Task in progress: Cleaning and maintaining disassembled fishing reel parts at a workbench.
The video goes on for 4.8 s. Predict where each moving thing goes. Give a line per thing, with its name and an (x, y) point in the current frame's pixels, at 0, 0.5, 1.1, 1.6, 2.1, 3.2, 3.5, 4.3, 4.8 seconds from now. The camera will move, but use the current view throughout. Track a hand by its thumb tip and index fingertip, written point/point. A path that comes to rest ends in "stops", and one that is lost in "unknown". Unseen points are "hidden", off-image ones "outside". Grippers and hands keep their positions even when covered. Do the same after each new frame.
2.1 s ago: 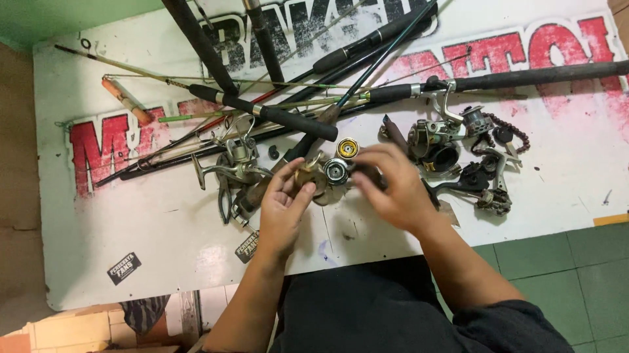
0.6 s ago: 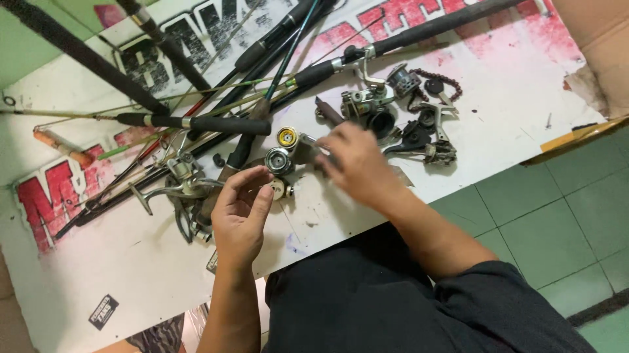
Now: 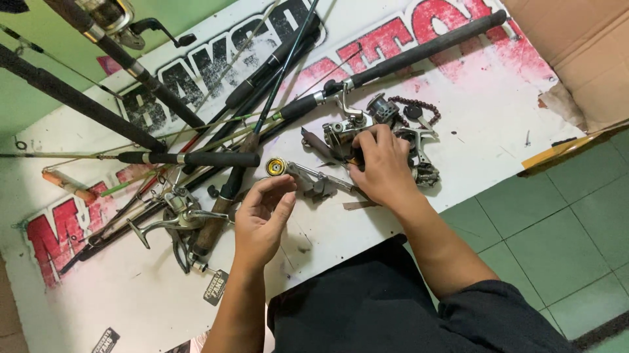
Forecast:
black reel rotor: (360, 155) (306, 169) (203, 212) (223, 212) (237, 220) (224, 217) (224, 217) (229, 219) (234, 218)
gray sandpaper piece: (317, 186) (317, 186) (285, 182) (206, 227) (219, 237) (204, 237) (209, 232) (213, 236) (218, 231)
left hand: (295, 197)/(290, 179) (276, 195)/(269, 164) (207, 223)/(190, 202) (241, 220)/(220, 196) (258, 233)/(235, 206) (243, 229)/(220, 204) (243, 230)/(220, 206) (247, 231)/(229, 206) (246, 231)/(230, 206)
right hand: (352, 165)/(357, 145) (311, 192)/(317, 151) (288, 179)/(284, 170) (236, 228)/(219, 222) (242, 241)/(228, 236) (234, 233)/(217, 233) (235, 234)/(219, 230) (237, 235)/(224, 233) (240, 229)/(226, 227)

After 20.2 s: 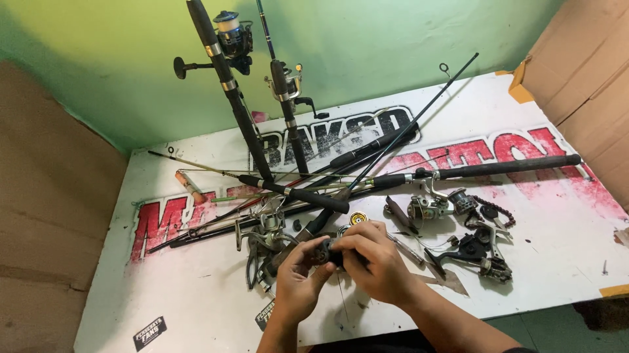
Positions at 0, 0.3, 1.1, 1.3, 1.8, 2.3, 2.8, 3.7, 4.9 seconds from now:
black reel rotor: (328, 252) (327, 252) (317, 240) (318, 239) (313, 240) (316, 243) (304, 244) (305, 245) (320, 258)
gray sandpaper piece: (334, 244) (332, 244) (327, 245) (328, 242) (321, 243) (325, 246) (330, 247) (326, 240) (324, 231)
left hand: (336, 269)/(329, 240) (337, 270)/(330, 240) (324, 253)/(311, 243) (318, 248)/(315, 245) (326, 256)/(302, 238) (333, 265)/(309, 236) (302, 255)/(298, 235) (302, 250)/(302, 241) (320, 266)/(318, 238)
right hand: (345, 256)/(335, 250) (345, 256)/(334, 252) (334, 250)/(329, 247) (331, 244)/(326, 241) (325, 248)/(321, 244) (332, 242)/(322, 241) (339, 248)/(331, 246) (331, 241)/(325, 241) (340, 252)/(328, 236)

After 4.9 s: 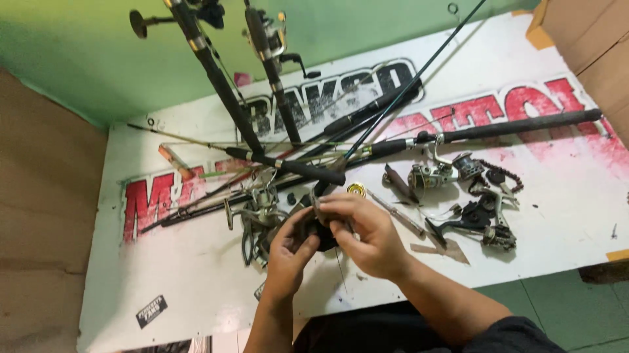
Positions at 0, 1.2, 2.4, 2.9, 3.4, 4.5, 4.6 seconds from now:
gray sandpaper piece: (317, 207) (309, 208) (308, 216) (306, 215) (309, 216) (309, 215) (313, 211)
left hand: (316, 240)/(313, 210) (334, 237)/(324, 216) (330, 237)/(324, 208) (331, 237)/(322, 209) (331, 240)/(325, 212) (330, 239)/(326, 208) (330, 236)/(326, 213)
right hand: (335, 228)/(322, 212) (322, 220)/(322, 214) (327, 219)/(327, 212) (326, 220)/(326, 212) (327, 221)/(327, 213) (327, 223)/(327, 215) (330, 215)/(332, 206)

